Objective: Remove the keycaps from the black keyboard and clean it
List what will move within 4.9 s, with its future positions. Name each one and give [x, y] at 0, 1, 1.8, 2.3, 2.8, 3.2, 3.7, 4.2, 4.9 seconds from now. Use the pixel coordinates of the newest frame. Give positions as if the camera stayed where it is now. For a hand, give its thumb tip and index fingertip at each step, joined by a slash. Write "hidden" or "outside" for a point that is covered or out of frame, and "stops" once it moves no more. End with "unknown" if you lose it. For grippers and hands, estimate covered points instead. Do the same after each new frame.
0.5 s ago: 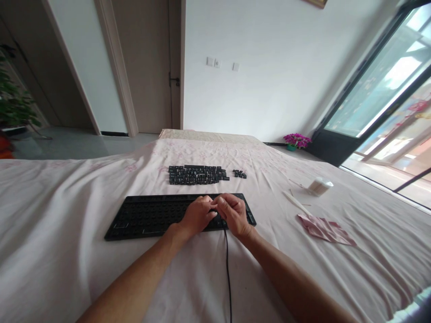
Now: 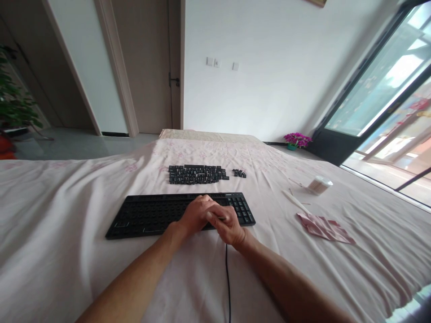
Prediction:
wire keycap puller: [221, 205] [227, 207] [220, 197] [221, 199] hidden hidden hidden [248, 184] [229, 206]
black keycap: hidden hidden [216, 199] [215, 203] [243, 183] [241, 179] stops
left hand: [215, 211]/[217, 213] [225, 216]/[224, 212] [216, 204]/[215, 196] [213, 207]/[217, 191] [215, 210]/[219, 207] [214, 211]/[219, 209] [214, 211]/[219, 210] [208, 208]/[215, 205] [221, 222]/[218, 219]
right hand: [211, 211]/[207, 217] [230, 192]/[230, 212] [220, 193]/[223, 203] [219, 205]/[217, 205] [245, 184]/[244, 183] [244, 179]/[243, 179] [243, 179]/[242, 178] [246, 176]/[236, 188] [223, 199]/[221, 221]

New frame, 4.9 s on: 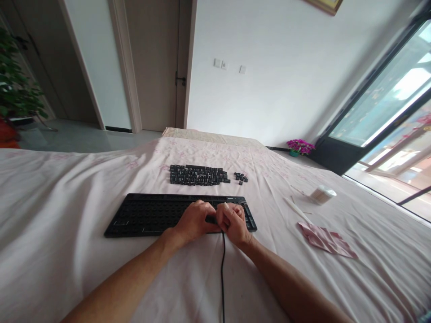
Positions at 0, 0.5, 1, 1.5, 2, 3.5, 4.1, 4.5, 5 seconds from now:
wire keycap puller: [230, 212] [235, 215] [230, 215] [231, 218] [232, 218] [233, 207] [224, 203] [254, 187] [247, 182]
black keycap: hidden hidden hidden hidden hidden hidden [219, 211] [246, 188] [242, 182]
left hand: [221, 227]/[218, 224] [218, 223]/[217, 221] [212, 218]/[218, 219] [214, 221]/[220, 221] [211, 221]/[221, 221] [216, 221]/[222, 210] [217, 221]/[219, 199] [214, 221]/[223, 215] [215, 221]/[223, 218]
right hand: [224, 204]/[221, 226] [230, 225]/[225, 218] [226, 217]/[224, 219] [225, 219]/[224, 222] [227, 218]/[225, 221] [235, 209]/[230, 209] [224, 210]/[222, 211] [248, 188]/[246, 187] [243, 183]/[242, 182]

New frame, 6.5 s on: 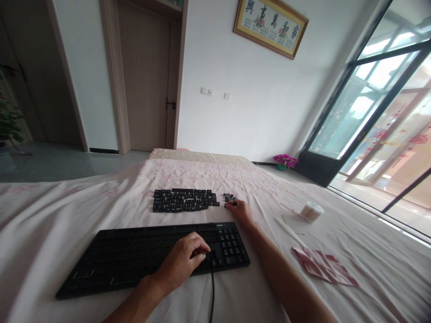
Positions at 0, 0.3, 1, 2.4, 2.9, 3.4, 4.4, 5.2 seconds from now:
wire keycap puller: [234, 203] [238, 202] [235, 203] [235, 203] [234, 204] [239, 205] [220, 252] [224, 257]
left hand: [200, 258]/[209, 256] [200, 258]/[210, 256] [201, 258]/[210, 256] [201, 257]/[209, 256] [201, 257]/[210, 256] [202, 257]/[209, 256] [205, 263]/[212, 259] [219, 265]/[211, 266]
right hand: [228, 205]/[230, 205] [234, 202]/[234, 203] [232, 204]/[231, 202] [228, 206]/[227, 206] [229, 207]/[228, 204] [237, 200]/[232, 204] [216, 252]/[212, 262] [219, 258]/[216, 270]

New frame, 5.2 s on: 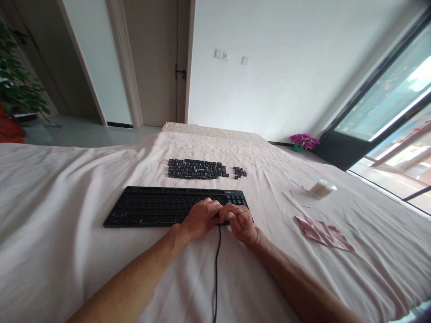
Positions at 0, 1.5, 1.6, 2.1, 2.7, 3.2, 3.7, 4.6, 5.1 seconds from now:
wire keycap puller: [232, 214] [224, 197] [230, 193] [251, 176] [251, 175] [253, 182] [237, 199] [236, 204] [237, 207]
black keycap: hidden [218, 203] [223, 200] [242, 178] stops
left hand: [227, 220]/[220, 220] [218, 205]/[216, 193] [216, 204]/[217, 193] [215, 206]/[220, 202] [215, 207]/[220, 206] [215, 211]/[221, 209] [218, 216]/[224, 214] [227, 218]/[226, 215] [224, 218]/[226, 218]
right hand: [228, 213]/[224, 222] [222, 208]/[220, 207] [227, 201]/[225, 200] [245, 178]/[244, 178] [244, 178]/[246, 178] [251, 174]/[243, 185] [236, 191]/[225, 207] [231, 200]/[231, 206] [229, 209]/[228, 219]

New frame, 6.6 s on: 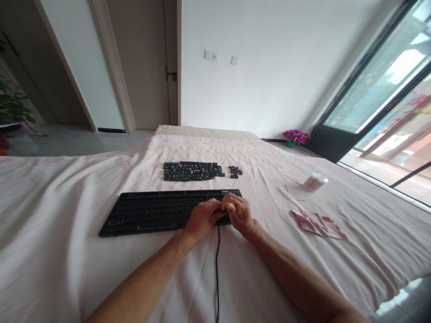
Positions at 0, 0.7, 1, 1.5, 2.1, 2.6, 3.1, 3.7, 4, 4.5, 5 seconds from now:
wire keycap puller: [230, 206] [225, 194] [250, 181] [250, 176] [252, 182] [253, 192] [251, 194] [242, 189] [236, 187] [226, 182] [225, 187]
black keycap: hidden [217, 204] [239, 181] [241, 178] stops
left hand: [224, 213]/[224, 213] [218, 203]/[214, 191] [216, 205]/[217, 196] [216, 206]/[221, 203] [214, 203]/[217, 198] [173, 202]/[173, 191] [159, 210]/[161, 196] [151, 214]/[155, 198] [157, 204]/[160, 198] [211, 189]/[213, 193] [208, 194]/[213, 196]
right hand: [227, 202]/[223, 213] [221, 206]/[218, 205] [241, 181]/[239, 180] [243, 176]/[243, 176] [248, 181]/[247, 184] [249, 193]/[246, 192] [249, 193]/[247, 191] [250, 191]/[249, 193] [251, 189]/[251, 194] [231, 176]/[228, 177] [228, 180]/[223, 189]

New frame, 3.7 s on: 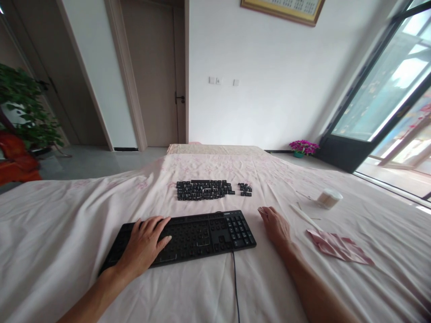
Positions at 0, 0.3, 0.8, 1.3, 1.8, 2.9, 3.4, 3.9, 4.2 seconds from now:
wire keycap puller: [253, 209] [248, 207] [238, 203] [237, 209] [233, 210] [232, 213] [229, 212] [258, 186] [262, 183]
black keycap: hidden hidden hidden hidden hidden [227, 213] [224, 212] [252, 187] [257, 184]
left hand: [169, 236]/[171, 220] [174, 227]/[176, 219] [223, 210]/[225, 214] [221, 215]/[225, 217] [222, 217]/[225, 218] [230, 218]/[231, 212] [225, 213]/[223, 200] [224, 216]/[227, 206] [225, 216]/[229, 211]
right hand: [261, 211]/[260, 212] [262, 209]/[263, 214] [241, 198]/[239, 198] [239, 202]/[235, 211] [231, 208]/[228, 216] [239, 212]/[232, 215] [229, 212]/[225, 211] [253, 187]/[253, 188] [259, 183]/[258, 185]

